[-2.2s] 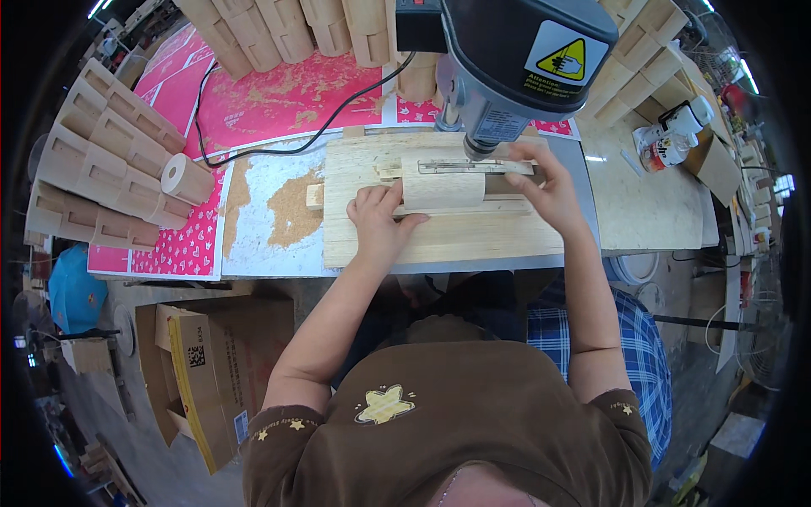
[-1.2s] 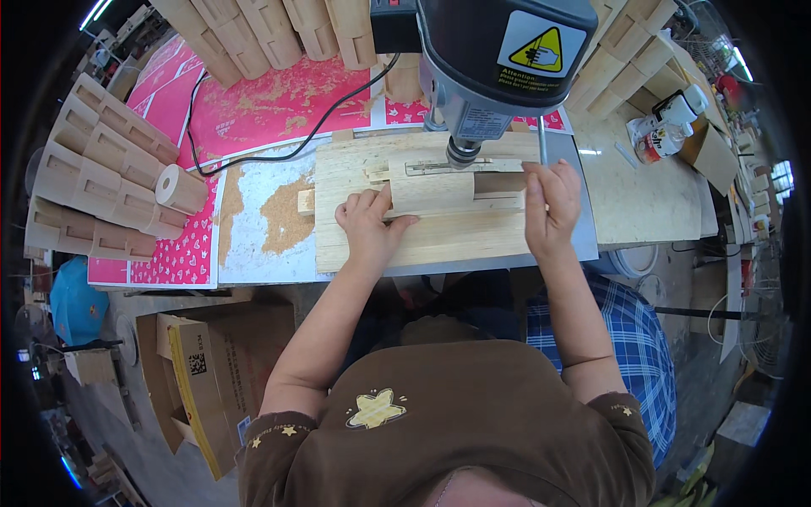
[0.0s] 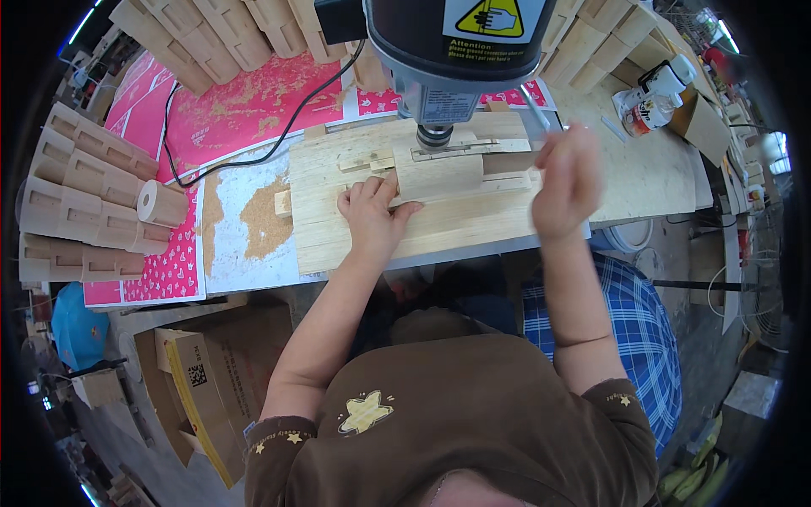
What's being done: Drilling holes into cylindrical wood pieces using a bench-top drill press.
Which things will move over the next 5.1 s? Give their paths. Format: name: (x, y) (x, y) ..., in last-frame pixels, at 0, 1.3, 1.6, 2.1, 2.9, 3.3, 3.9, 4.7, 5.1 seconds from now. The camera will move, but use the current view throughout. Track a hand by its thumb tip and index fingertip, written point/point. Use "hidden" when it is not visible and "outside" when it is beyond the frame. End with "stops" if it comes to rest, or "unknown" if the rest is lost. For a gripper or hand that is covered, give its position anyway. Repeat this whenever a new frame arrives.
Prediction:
slotted wooden cylinder: (438, 167) (316, 222) (357, 227) (434, 185) (417, 167) (408, 172) (408, 171) (439, 163) (438, 163)
wooden drilling jig with metal bracket: (494, 166) (451, 202) (461, 210) (485, 187) (476, 166) (468, 168) (468, 167) (492, 163) (493, 163)
metal drill press feed lever: (535, 109) hidden hidden hidden hidden (540, 96) (544, 90) (518, 117) (554, 40)
left hand: (418, 206)/(401, 176) (292, 223)/(292, 230) (330, 217)/(326, 239) (396, 210)/(392, 193) (400, 209)/(382, 174) (396, 211)/(378, 177) (395, 209)/(380, 182) (422, 205)/(405, 171) (421, 206)/(403, 171)
right hand: (546, 135)/(539, 123) (494, 192)/(497, 167) (488, 202)/(492, 179) (496, 190)/(496, 162) outside (564, 112)/(556, 110) (569, 96)/(555, 98) (509, 158)/(504, 144) (576, 0)/(553, 7)

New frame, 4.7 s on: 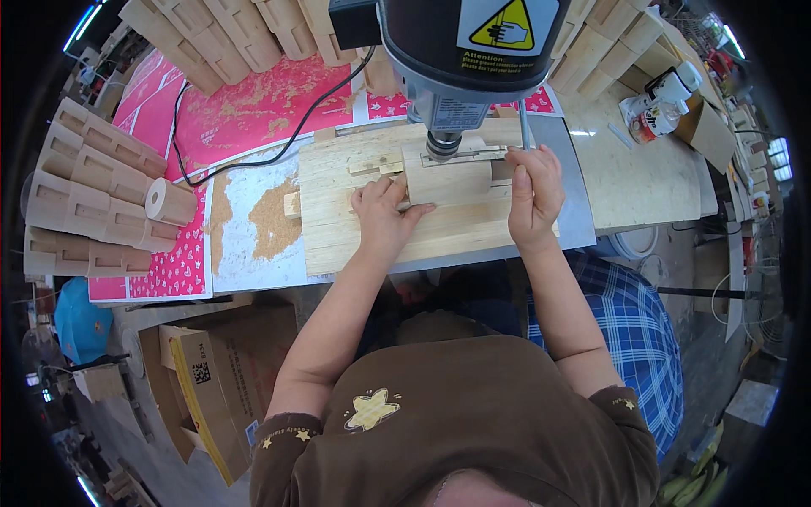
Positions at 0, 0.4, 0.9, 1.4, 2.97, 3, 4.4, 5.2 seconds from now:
slotted wooden cylinder: (446, 170) (445, 169) (430, 173) (365, 226) (416, 176) (416, 176) (449, 168) (433, 175)
wooden drilling jig with metal bracket: (498, 170) (498, 170) (483, 173) (458, 209) (472, 174) (472, 174) (500, 168) (484, 178)
metal drill press feed lever: (523, 125) (559, 51) hidden hidden (540, 114) (539, 120) (525, 126) hidden
left hand: (429, 211)/(412, 177) (428, 211)/(410, 177) (403, 209)/(390, 188) (331, 217)/(334, 238) (398, 218)/(380, 184) (399, 218)/(380, 183) (431, 210)/(413, 174) (408, 210)/(397, 188)
right hand: (515, 166)/(509, 152) (581, 12)/(559, 18) (494, 178)/(497, 149) (487, 201)/(484, 173) (559, 139)/(553, 136) (549, 149)/(545, 143) (519, 160)/(512, 155) (503, 178)/(502, 156)

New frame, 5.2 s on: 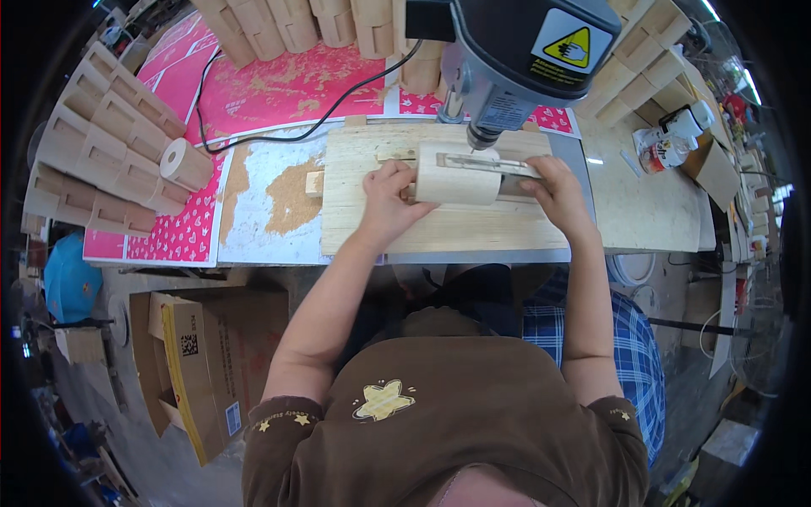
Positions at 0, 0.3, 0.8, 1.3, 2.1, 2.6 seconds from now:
slotted wooden cylinder: (457, 175) (319, 184) (154, 132) (171, 135) (163, 142) (163, 142)
wooden drilling jig with metal bracket: (507, 184) (473, 204) (469, 230) (466, 227) (463, 234) (464, 227)
left hand: (431, 205)/(424, 182) (299, 204)/(290, 189) (155, 143)/(141, 131) (157, 131)/(155, 129) (413, 42)/(400, 14) (381, 47)/(370, 26)
right hand: (525, 187)/(527, 166) (531, 206)/(533, 185) (512, 229)/(517, 206) stops

